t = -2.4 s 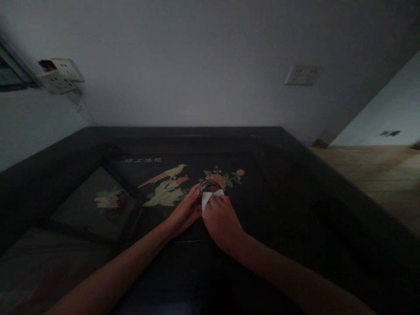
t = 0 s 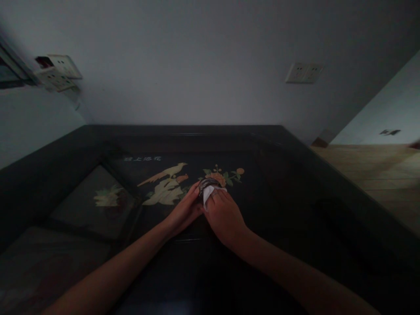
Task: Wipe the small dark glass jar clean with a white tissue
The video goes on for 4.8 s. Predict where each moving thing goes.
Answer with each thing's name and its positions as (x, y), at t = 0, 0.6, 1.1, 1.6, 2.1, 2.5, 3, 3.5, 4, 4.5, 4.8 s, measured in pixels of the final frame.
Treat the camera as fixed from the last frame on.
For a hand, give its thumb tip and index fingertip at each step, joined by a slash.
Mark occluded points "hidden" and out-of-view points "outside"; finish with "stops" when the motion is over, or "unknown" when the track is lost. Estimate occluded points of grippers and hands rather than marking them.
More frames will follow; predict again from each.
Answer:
right hand: (204, 205)/(203, 196) (206, 205)/(202, 197) (202, 209)/(201, 200) (202, 211)/(203, 205) (202, 210)/(206, 191) (197, 212)/(199, 200) (200, 210)/(205, 190) (196, 210)/(201, 198) (199, 210)/(205, 199) (202, 206)/(205, 192) (200, 211)/(204, 200)

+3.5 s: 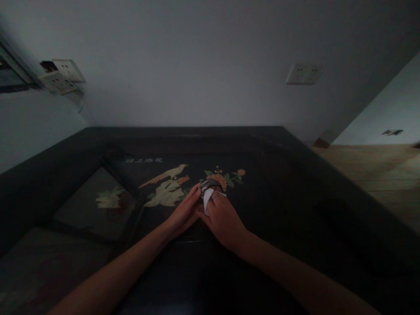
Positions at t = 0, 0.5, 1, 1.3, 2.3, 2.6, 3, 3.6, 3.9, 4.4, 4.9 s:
small dark glass jar: (211, 186) (211, 187) (210, 186) (211, 188) (210, 187) (207, 186) (202, 192) (202, 215) (208, 227) (210, 218) (216, 223)
white tissue: (209, 196) (210, 197) (211, 192) (211, 196) (208, 197) (216, 198) (247, 203) (236, 217) (234, 213) (234, 212) (224, 198)
left hand: (202, 190)/(207, 183) (204, 191)/(208, 184) (204, 191)/(209, 184) (205, 192)/(209, 184) (202, 190)/(207, 183) (200, 188)/(206, 182) (192, 184)/(203, 183) (191, 202)/(206, 203) (199, 209)/(216, 214) (198, 205)/(210, 204) (208, 231)/(213, 212)
right hand: (197, 212)/(202, 200) (200, 212)/(206, 201) (203, 208)/(206, 193) (201, 213)/(205, 202) (203, 208)/(200, 204) (213, 195)/(210, 198) (246, 199)/(242, 193) (237, 210)/(234, 203) (231, 217)/(228, 208) (234, 211)/(232, 205) (230, 221)/(221, 210)

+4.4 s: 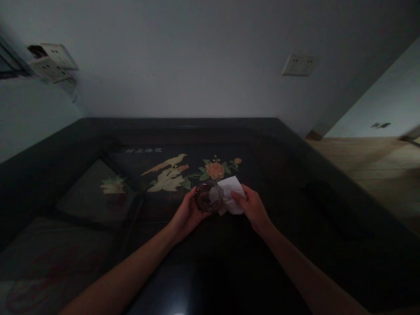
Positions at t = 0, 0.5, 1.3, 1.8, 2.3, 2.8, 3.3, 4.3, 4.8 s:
small dark glass jar: (209, 197) (216, 199) (226, 192) (224, 196) (222, 197) (223, 198) (222, 199) (221, 185) (209, 172)
white tissue: (231, 192) (222, 179) (210, 185) (208, 185) (205, 190) (203, 189) (210, 191) (211, 184) (202, 165)
left hand: (199, 186)/(210, 186) (208, 205)/(213, 191) (205, 196)/(200, 192) (205, 195)/(196, 194) (208, 196)/(201, 192) (208, 196)/(205, 193) (192, 193)/(203, 206) (210, 185)/(211, 168) (196, 167)/(202, 160)
right hand: (231, 191)/(229, 187) (228, 197)/(220, 190) (238, 187)/(231, 183) (235, 189)/(229, 188) (233, 191)/(228, 191) (234, 192)/(229, 191) (227, 198)/(227, 194) (216, 188)/(213, 182) (209, 175)/(212, 166)

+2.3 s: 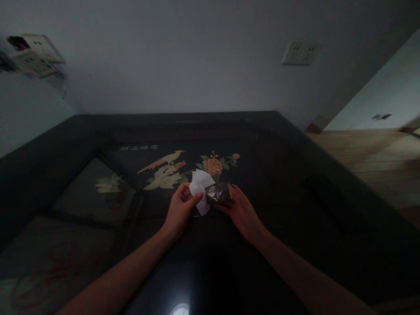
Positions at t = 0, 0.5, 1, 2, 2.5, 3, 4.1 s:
small dark glass jar: (219, 193) (219, 195) (219, 195) (217, 182) (205, 168) (209, 168) (217, 171)
white tissue: (201, 187) (198, 186) (206, 188) (207, 181) (198, 161) (198, 166) (211, 168)
left hand: (204, 193)/(197, 189) (204, 194)/(201, 190) (186, 191)/(198, 203) (205, 182)/(206, 164) (191, 163)/(198, 156) (195, 161)/(202, 153) (205, 165)/(213, 158)
right hand: (229, 188)/(225, 188) (230, 188)/(225, 188) (223, 195)/(223, 191) (212, 185)/(208, 179) (204, 171)/(208, 162) (202, 175)/(201, 164) (207, 171)/(206, 162)

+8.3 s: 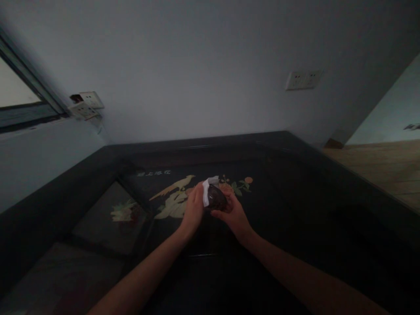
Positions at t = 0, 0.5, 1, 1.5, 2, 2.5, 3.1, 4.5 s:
small dark glass jar: (217, 198) (221, 199) (218, 198) (225, 201) (217, 198) (219, 197) (222, 198) (218, 200)
white tissue: (207, 188) (214, 195) (208, 192) (218, 199) (208, 190) (210, 196) (214, 194) (207, 191)
left hand: (204, 184)/(211, 185) (208, 188)/(216, 182) (203, 186)/(210, 185) (211, 193)/(220, 186) (204, 185)/(211, 185) (206, 188)/(214, 184) (209, 192)/(215, 184) (202, 188)/(210, 187)

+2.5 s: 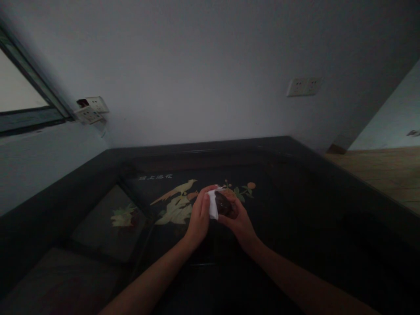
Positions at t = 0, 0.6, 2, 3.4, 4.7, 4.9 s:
white tissue: (213, 202) (217, 200) (210, 197) (209, 189) (215, 204) (208, 196)
left hand: (209, 193)/(216, 189) (212, 198)/(218, 189) (205, 193)/(213, 193) (204, 192)/(212, 195) (211, 204)/(220, 197) (204, 193)/(212, 193)

